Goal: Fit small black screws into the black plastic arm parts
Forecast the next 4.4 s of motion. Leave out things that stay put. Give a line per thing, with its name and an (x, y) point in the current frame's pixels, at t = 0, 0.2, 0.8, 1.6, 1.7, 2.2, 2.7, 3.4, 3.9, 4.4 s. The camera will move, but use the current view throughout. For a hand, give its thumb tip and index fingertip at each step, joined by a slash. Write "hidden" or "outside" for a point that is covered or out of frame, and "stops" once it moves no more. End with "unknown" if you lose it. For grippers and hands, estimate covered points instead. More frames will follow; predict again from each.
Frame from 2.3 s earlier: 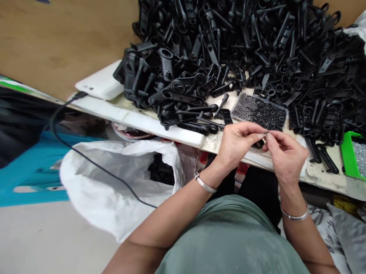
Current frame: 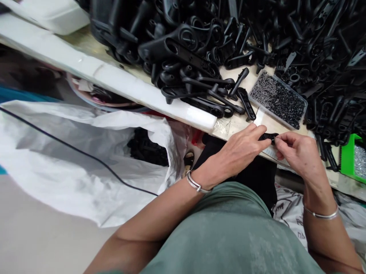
black plastic arm with ring end: (266, 138) (266, 138) (266, 137) (279, 144) (280, 145) (280, 149) (297, 160) (313, 152) hidden hidden
black plastic arm with ring end: (246, 104) (246, 104) (246, 104) (246, 104) (246, 104) (246, 104) (246, 104) (245, 100) (264, 132) (264, 133)
left hand: (262, 145)/(266, 145) (263, 146)/(266, 145) (264, 147)/(263, 146) (265, 151)/(280, 149) (263, 152)/(279, 150) (271, 162)/(278, 157) (279, 174)/(291, 161) (253, 112)/(256, 118) (249, 138)/(264, 142) (258, 141)/(262, 139)
right hand: (277, 140)/(274, 147) (276, 141)/(275, 149) (277, 141)/(275, 146) (285, 148)/(288, 134) (284, 148)/(287, 136) (283, 149)/(285, 138) (306, 158)/(305, 140) (322, 147)/(321, 140) (298, 138)/(293, 133) (288, 118)/(285, 115)

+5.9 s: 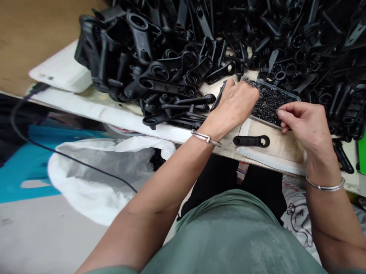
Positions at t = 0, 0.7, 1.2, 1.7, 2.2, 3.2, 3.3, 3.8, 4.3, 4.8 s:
black plastic arm with ring end: (252, 141) (252, 141) (252, 141) (258, 142) (258, 144) (260, 146) stops
small black screw: hidden hidden hidden hidden hidden (263, 126) (262, 127) (269, 121) (272, 126) (273, 136)
left hand: (253, 94)/(252, 108) (244, 96)/(251, 104) unknown
right hand: (278, 113)/(276, 114) (274, 107)/(277, 111) (270, 143)/(265, 144) (266, 146)/(261, 151) (268, 147)/(268, 158) (264, 130)/(266, 126) (262, 129)/(264, 127) (268, 122)/(270, 119) (273, 130)/(271, 126) (276, 138)/(276, 135)

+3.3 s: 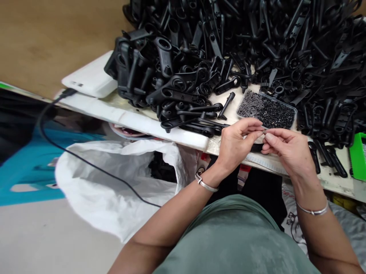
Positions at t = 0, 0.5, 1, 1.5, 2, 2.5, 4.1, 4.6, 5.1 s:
small black screw: (264, 132) (269, 128) (272, 132) (274, 140) (271, 141) (272, 142) hidden hidden (281, 158)
left hand: (261, 133)/(262, 126) (259, 116)/(264, 109) (265, 131)/(273, 126) (267, 139)/(271, 133) (269, 142)/(272, 136) (269, 144)/(271, 138) (264, 153)/(277, 146) (250, 157)/(256, 151) (252, 153)/(255, 143)
right hand: (264, 134)/(265, 133) (269, 128)/(271, 126) (274, 135)/(272, 132) (277, 142)/(276, 140) (271, 144)/(273, 137) (272, 145)/(276, 140) unknown

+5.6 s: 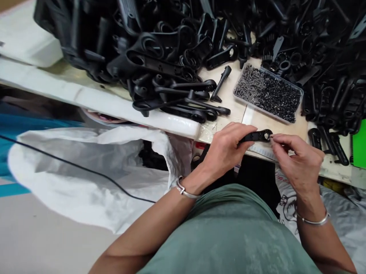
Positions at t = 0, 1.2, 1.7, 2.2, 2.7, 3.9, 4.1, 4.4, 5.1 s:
black plastic arm with ring end: (256, 136) (257, 137) (254, 138) (260, 135) (263, 140) hidden hidden hidden hidden
black plastic arm with ring end: hidden hidden hidden hidden hidden (211, 104) (227, 93) (253, 131) (261, 134)
left hand: (250, 139)/(257, 132) (252, 138)/(258, 134) (248, 136)/(257, 134) (256, 140)/(259, 134) (260, 148)/(263, 143) (211, 117)/(213, 113) (210, 115)/(211, 115) (227, 125)/(229, 114) (250, 136)/(252, 136)
right hand: (276, 142)/(271, 141) (269, 136)/(265, 133) (267, 139)/(260, 146) (279, 140)/(287, 128) (266, 136)/(271, 127) (236, 114)/(229, 105) (252, 106)/(247, 100) (272, 128)/(264, 127) (280, 136)/(272, 135)

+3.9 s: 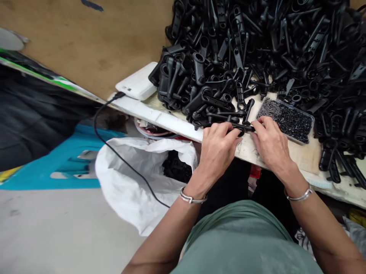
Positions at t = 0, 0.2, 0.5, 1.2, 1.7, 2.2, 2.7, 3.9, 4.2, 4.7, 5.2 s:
black plastic arm with ring end: (242, 126) (255, 120) (271, 147) (279, 149) (282, 148) (282, 148) (282, 148) (282, 148) (282, 148) (281, 150) (280, 152)
small black screw: hidden hidden hidden hidden hidden hidden (298, 127) (292, 138) (292, 141) (288, 148) (286, 150)
left hand: (238, 135)/(239, 132) (237, 134)/(236, 134) (251, 141)/(253, 133) (268, 152)/(269, 151) (262, 118)/(264, 126) (264, 115)/(266, 121) (286, 126)/(287, 124) (289, 144)/(291, 135) (288, 146)/(292, 137) (282, 148)/(292, 140) (284, 149)/(296, 148)
right hand: (256, 133)/(250, 126) (270, 128)/(265, 123) (287, 146)/(279, 145) (294, 153)/(287, 152) (291, 128)/(289, 126) (295, 125)/(290, 128) (300, 128)/(298, 127) (296, 145)/(294, 140) (294, 148)/(294, 144) (288, 151)/(289, 147) (289, 151)/(287, 148)

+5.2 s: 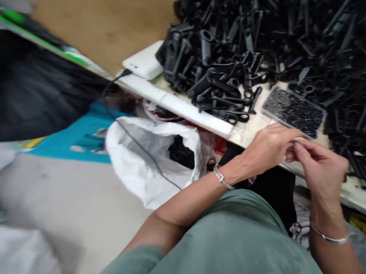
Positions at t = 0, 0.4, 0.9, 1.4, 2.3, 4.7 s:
black plastic arm with ring end: (282, 143) (281, 145) (278, 142) (278, 142) (273, 141) hidden
left hand: (288, 141)/(301, 141) (281, 145)/(289, 143) (272, 144)/(276, 143) (271, 143)/(277, 142) (267, 145)/(274, 148) (233, 113)/(242, 116)
right hand: (292, 144)/(291, 141) (290, 145)/(288, 146) (291, 146)/(287, 148) (285, 147)/(283, 154) (286, 148)/(282, 152) (315, 137)/(314, 127)

